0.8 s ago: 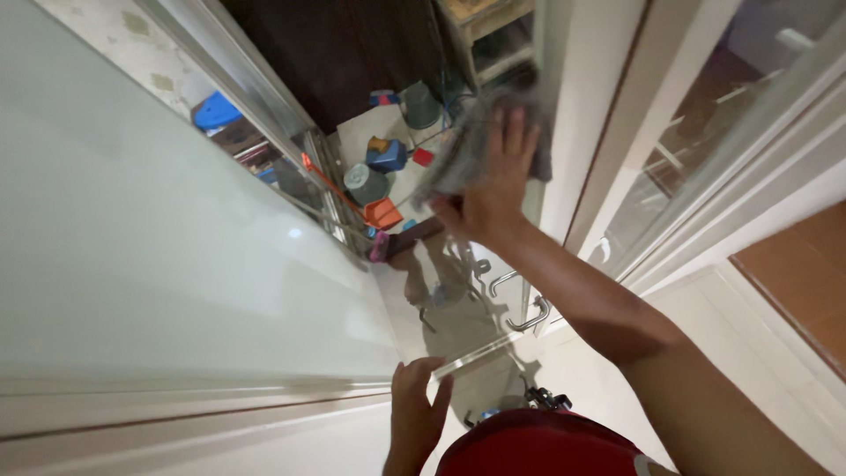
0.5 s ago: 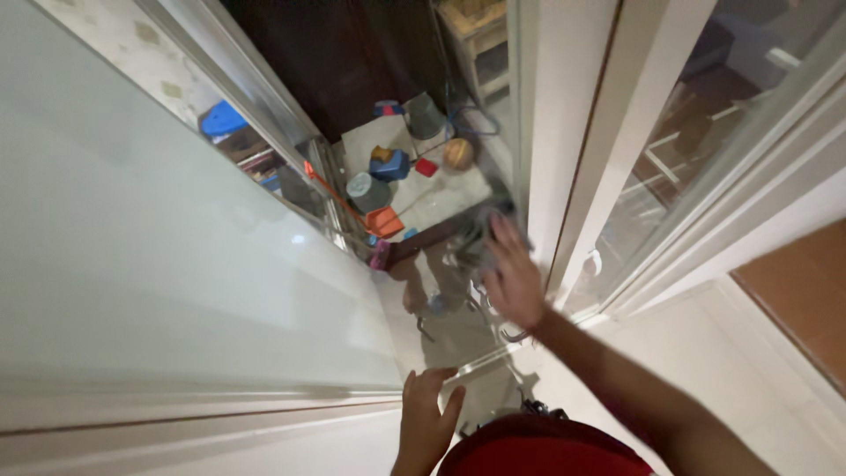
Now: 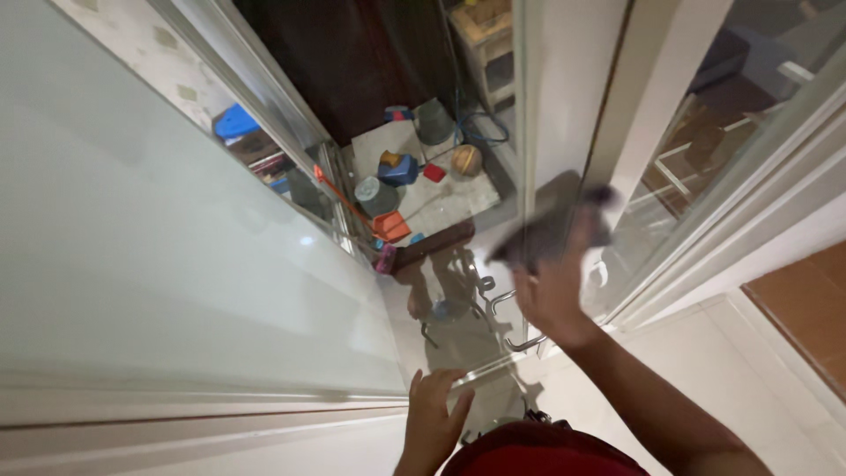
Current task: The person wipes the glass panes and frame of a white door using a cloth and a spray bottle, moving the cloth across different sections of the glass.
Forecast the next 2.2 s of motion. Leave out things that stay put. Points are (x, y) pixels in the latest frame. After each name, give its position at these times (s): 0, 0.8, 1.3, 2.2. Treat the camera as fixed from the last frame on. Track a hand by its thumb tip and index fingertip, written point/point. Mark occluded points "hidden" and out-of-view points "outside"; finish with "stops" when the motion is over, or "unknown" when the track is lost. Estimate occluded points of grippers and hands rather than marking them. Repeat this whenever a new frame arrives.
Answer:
gray cleaning cloth: (553, 233) (566, 232) (579, 154) (586, 299)
left hand: (469, 393)/(462, 377) (466, 398)/(460, 380) (465, 401)/(458, 384) (477, 444)/(469, 422)
right hand: (521, 273)/(538, 243) (531, 245)/(549, 216) (555, 195)/(573, 164) (568, 300)/(587, 287)

